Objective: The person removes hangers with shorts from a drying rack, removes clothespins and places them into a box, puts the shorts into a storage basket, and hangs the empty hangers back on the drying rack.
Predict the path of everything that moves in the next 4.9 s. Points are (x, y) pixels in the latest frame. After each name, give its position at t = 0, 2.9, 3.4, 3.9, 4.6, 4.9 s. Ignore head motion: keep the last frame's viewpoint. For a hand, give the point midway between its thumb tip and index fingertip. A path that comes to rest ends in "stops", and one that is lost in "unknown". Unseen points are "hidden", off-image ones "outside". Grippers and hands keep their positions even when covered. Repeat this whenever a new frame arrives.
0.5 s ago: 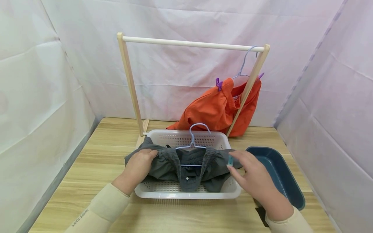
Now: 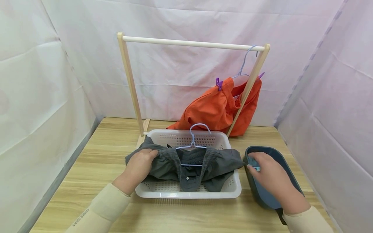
teal clothespin: (251, 161) hidden hidden (270, 185) stops

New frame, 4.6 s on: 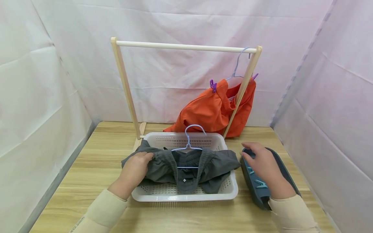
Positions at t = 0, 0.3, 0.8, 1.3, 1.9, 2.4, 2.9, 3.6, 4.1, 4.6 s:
light blue wire hanger: (188, 155) (188, 155) (188, 155) (188, 155) (188, 157) (189, 157) (191, 155) (195, 152) (200, 149) (203, 147)
left hand: (148, 160) (148, 160) (148, 160) (148, 161) (151, 160) (159, 157) (168, 154) (166, 148) (159, 143) (152, 140)
right hand: (243, 150) (228, 152) (213, 154) (206, 155) (205, 156) (206, 155) (209, 155) (213, 152) (218, 149) (222, 149)

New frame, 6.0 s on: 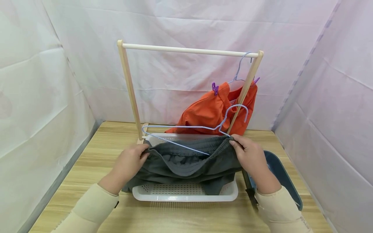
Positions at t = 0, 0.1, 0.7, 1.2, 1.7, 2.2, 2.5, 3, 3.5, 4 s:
dark gray shorts: (185, 163) (185, 164) (185, 165) (183, 167) (182, 168) (182, 169) stops
light blue wire hanger: (213, 138) (212, 138) (208, 141) (204, 145) (201, 147) (199, 148) (199, 149) (198, 151) (194, 155) (193, 154)
left hand: (148, 153) (149, 155) (156, 168) (161, 173) (161, 176) (162, 178) (165, 172) (163, 153) (162, 154) (159, 153)
right hand: (232, 141) (232, 141) (227, 142) (223, 145) (220, 147) (217, 148) (217, 148) (217, 151) (213, 155) (212, 154)

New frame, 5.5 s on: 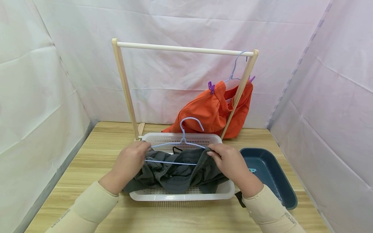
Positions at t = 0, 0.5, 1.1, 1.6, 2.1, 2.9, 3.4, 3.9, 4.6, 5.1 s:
light blue wire hanger: (183, 151) (174, 147) (160, 143) (148, 135) (150, 136) (147, 134) (135, 124) (123, 118) (109, 107) (109, 101)
left hand: (146, 148) (137, 144) (123, 141) (111, 139) (114, 141) (111, 140) (99, 135) (88, 131) (73, 123) (72, 116)
right hand: (208, 152) (212, 152) (218, 151) (218, 154) (213, 162) (207, 168) (205, 167) (211, 165) (231, 167) (231, 177)

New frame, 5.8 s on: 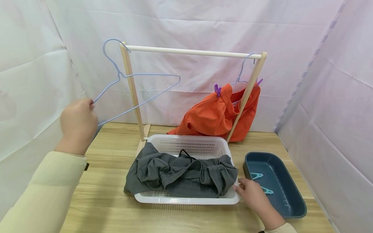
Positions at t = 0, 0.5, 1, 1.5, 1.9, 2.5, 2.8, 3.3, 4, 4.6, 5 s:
light blue wire hanger: (127, 91) (130, 87) (130, 82) (131, 83) (133, 90) (135, 90) stops
left hand: (90, 104) (94, 98) (94, 94) (94, 98) (97, 103) (100, 102) (102, 100) (106, 99) (105, 101) (120, 131) (130, 152)
right hand: (236, 187) (237, 187) (236, 187) (236, 187) (236, 187) (236, 187) (236, 187) (236, 187) (237, 184) (236, 172) (230, 170)

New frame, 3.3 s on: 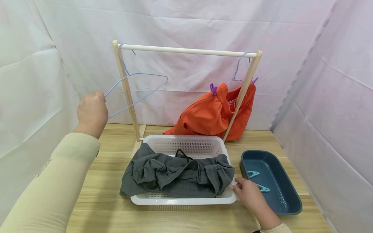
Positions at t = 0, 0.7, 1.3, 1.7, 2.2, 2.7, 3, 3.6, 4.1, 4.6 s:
left hand: (100, 99) (99, 101) (115, 132) (126, 153) (132, 159) (135, 161) (137, 161) (140, 164) stops
right hand: (233, 186) (234, 183) (233, 171) (227, 169) (223, 167) stops

